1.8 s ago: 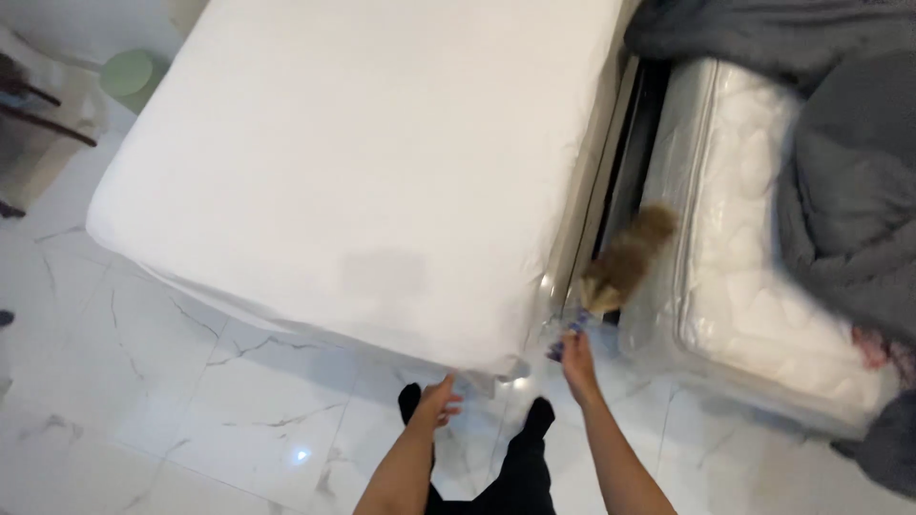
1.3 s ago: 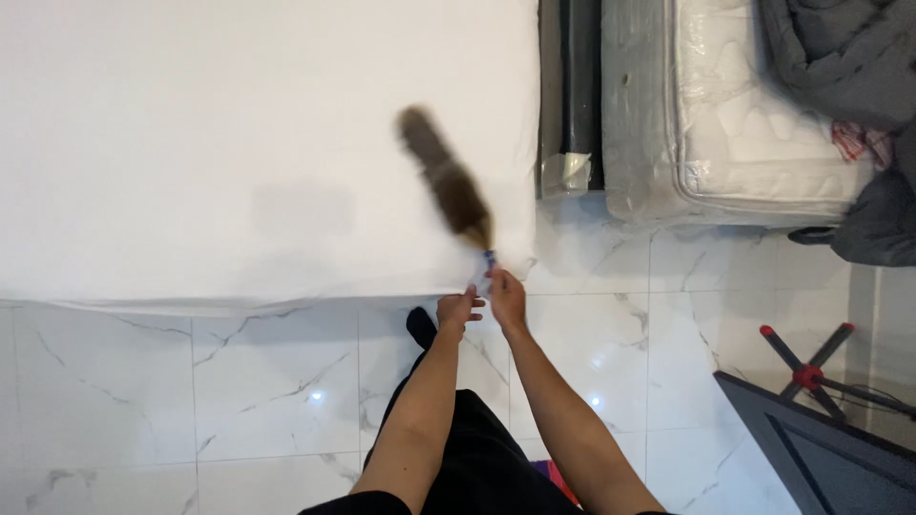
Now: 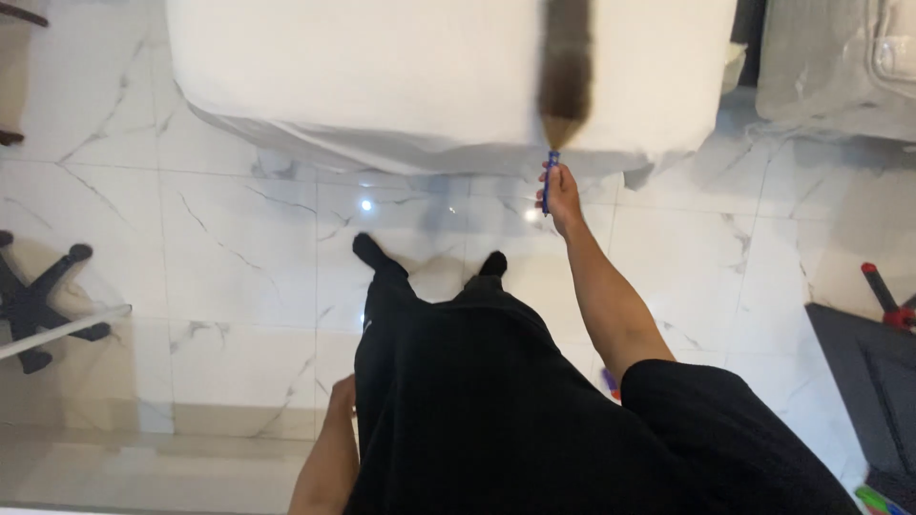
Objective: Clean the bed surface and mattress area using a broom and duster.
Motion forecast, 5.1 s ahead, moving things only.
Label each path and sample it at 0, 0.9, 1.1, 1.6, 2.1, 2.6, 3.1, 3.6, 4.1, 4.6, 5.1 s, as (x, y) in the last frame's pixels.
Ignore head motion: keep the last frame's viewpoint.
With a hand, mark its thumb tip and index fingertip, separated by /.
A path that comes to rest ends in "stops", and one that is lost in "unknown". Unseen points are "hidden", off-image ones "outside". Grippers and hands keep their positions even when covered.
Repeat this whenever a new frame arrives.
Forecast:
brown feather duster with blue handle: (565, 79) (521, 56) (311, 46) (480, 45) (161, 56) (367, 23) outside outside outside outside outside
left hand: (361, 368)/(364, 375) (246, 165)/(212, 135) (239, 133)/(209, 83) (215, 131)/(209, 75) (52, 82)/(65, 83) (60, 69)/(82, 73) outside/(57, 8) outside outside outside outside
right hand: (554, 165)/(541, 167) (474, 122)/(478, 129) (326, 143)/(332, 137) (428, 104)/(433, 106) (201, 128)/(226, 123) (319, 66)/(308, 63) (223, 20)/(240, 33) outside outside outside outside

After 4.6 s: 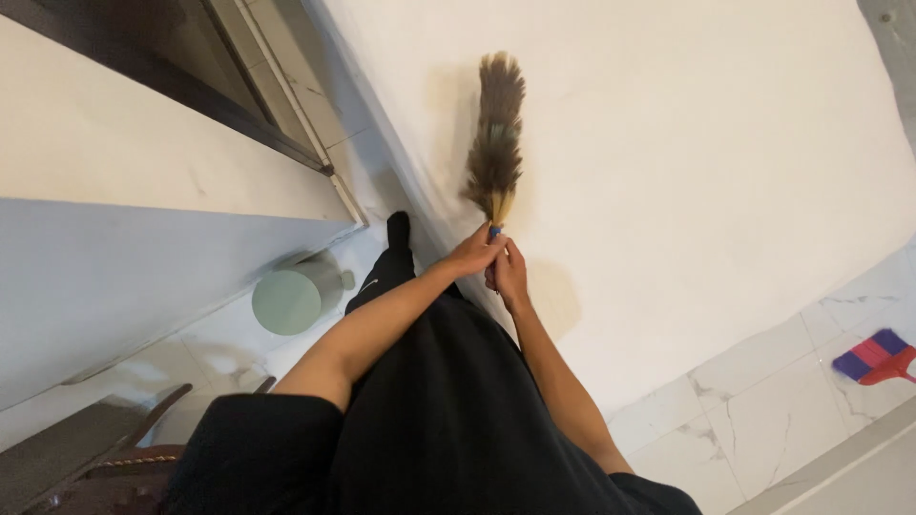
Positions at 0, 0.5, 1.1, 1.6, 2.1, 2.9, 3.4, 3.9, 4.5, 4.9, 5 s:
brown feather duster with blue handle: (495, 154) (465, 118) (521, 127) outside outside outside outside outside (541, 296) (553, 138) (488, 33)
left hand: (503, 235)/(498, 225) (403, 131)/(410, 129) (458, 132)/(454, 140) outside outside outside outside outside (363, 25)/(365, 4) (395, 56)/(417, 51) (401, 74)/(426, 72)
right hand: (499, 243)/(489, 248) (536, 262)/(504, 269) (483, 241)/(460, 248) (482, 256)/(467, 258) (441, 179)/(425, 190) (374, 179)/(377, 196) outside outside (481, 279)/(474, 287) (482, 143)/(476, 144) (460, 108)/(454, 114)

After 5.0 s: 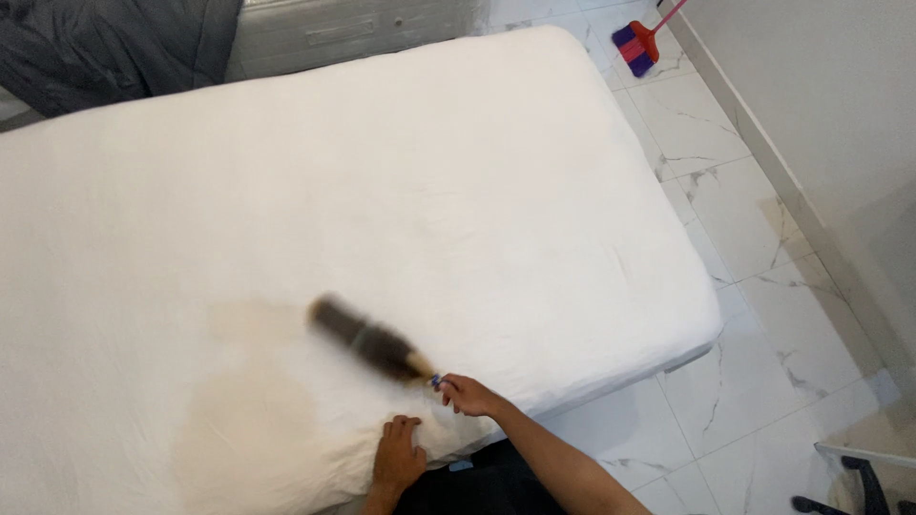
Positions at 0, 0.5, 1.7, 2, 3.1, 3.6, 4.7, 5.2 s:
brown feather duster with blue handle: (381, 351) (506, 324) (725, 282) (604, 297) (664, 202) (671, 248) (593, 101) outside
left hand: (417, 448)/(415, 421) (449, 427)/(443, 423) (605, 373)/(601, 368) (683, 341)/(669, 326) (698, 321)/(679, 316) (708, 263)/(690, 262) (643, 148)/(626, 163) (620, 122)/(607, 129)
right hand: (444, 388)/(443, 392) (562, 362)/(560, 360) (702, 318)/(688, 330) (664, 316)/(664, 318) (711, 221)/(705, 229) (720, 228)/(709, 231) (638, 83)/(632, 85) outside

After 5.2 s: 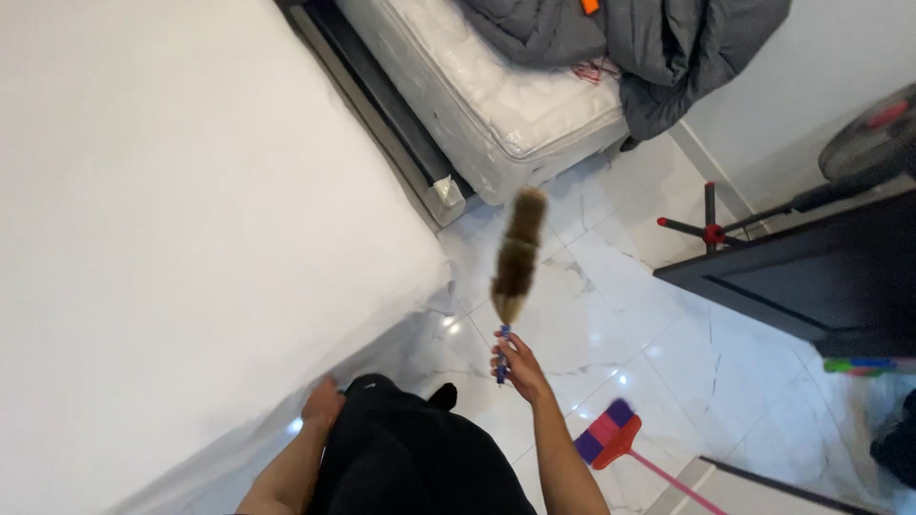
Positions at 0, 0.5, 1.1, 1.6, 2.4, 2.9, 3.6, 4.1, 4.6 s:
brown feather duster with blue handle: (515, 270) (415, 277) (476, 176) (381, 265) (292, 134) (276, 79) (298, 128) outside (222, 39)
left hand: (342, 390)/(336, 376) (400, 364)/(382, 332) (410, 299)/(389, 328) (440, 250)/(415, 280) (398, 222)/(386, 255) (401, 197)/(393, 234) (343, 107)/(336, 123) (332, 78)/(333, 105) outside/(260, 2)
right hand: (501, 336)/(494, 334) (485, 286)/(485, 283) (527, 190)/(534, 193) (430, 225)/(428, 225) (365, 137)/(365, 143) (332, 59)/(328, 59) (306, 77)/(303, 86) outside outside/(247, 1)

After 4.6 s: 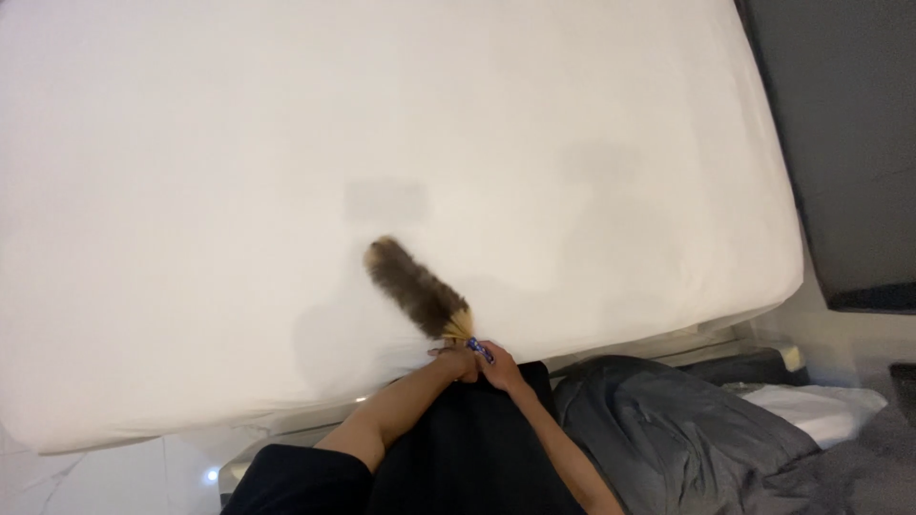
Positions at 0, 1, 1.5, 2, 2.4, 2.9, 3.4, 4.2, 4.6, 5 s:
brown feather duster with blue handle: (428, 302) (639, 219) (584, 237) (602, 281) (422, 311) (741, 302) (536, 203) (495, 285) (598, 244) (731, 399)
left hand: (477, 378)/(475, 359) (480, 358)/(454, 344) (484, 358)/(462, 346) (409, 336)/(413, 329) (402, 358)/(396, 346) (422, 358)/(394, 339) (471, 345)/(468, 310) (468, 325)/(466, 304) (474, 344)/(465, 318) (434, 328)/(439, 306)
right hand: (478, 352)/(477, 345) (615, 289)/(608, 293) (608, 303)/(610, 302) (556, 320)/(542, 330) (489, 338)/(495, 340) (671, 287)/(663, 289) (564, 264)/(560, 268) (542, 341)/(539, 340) (632, 312)/(626, 313) (681, 371)/(655, 360)

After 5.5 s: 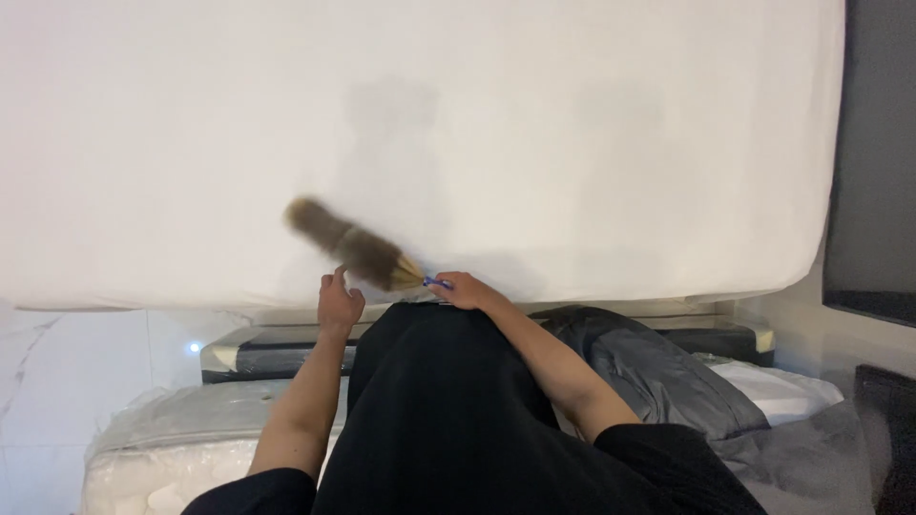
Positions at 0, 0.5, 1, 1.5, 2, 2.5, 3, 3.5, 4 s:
brown feather duster with blue handle: (366, 253) (505, 110) (398, 229) (560, 133) (304, 265) (363, 131) (355, 120) (258, 357) (426, 206)
left hand: (354, 291)/(347, 268) (392, 325)/(383, 313) (395, 334)/(373, 326) (373, 287)/(364, 269) (381, 305)/(386, 292) (366, 313)/(362, 295) (360, 309)/(352, 291) (331, 333)/(323, 311) (330, 275)/(331, 266)
right hand: (433, 282)/(437, 288) (485, 180)/(481, 186) (471, 243)/(469, 239) (509, 175)/(501, 183) (377, 258)/(387, 255) (390, 210)/(387, 215) (412, 184)/(407, 192) (316, 320)/(326, 317) (472, 257)/(463, 271)

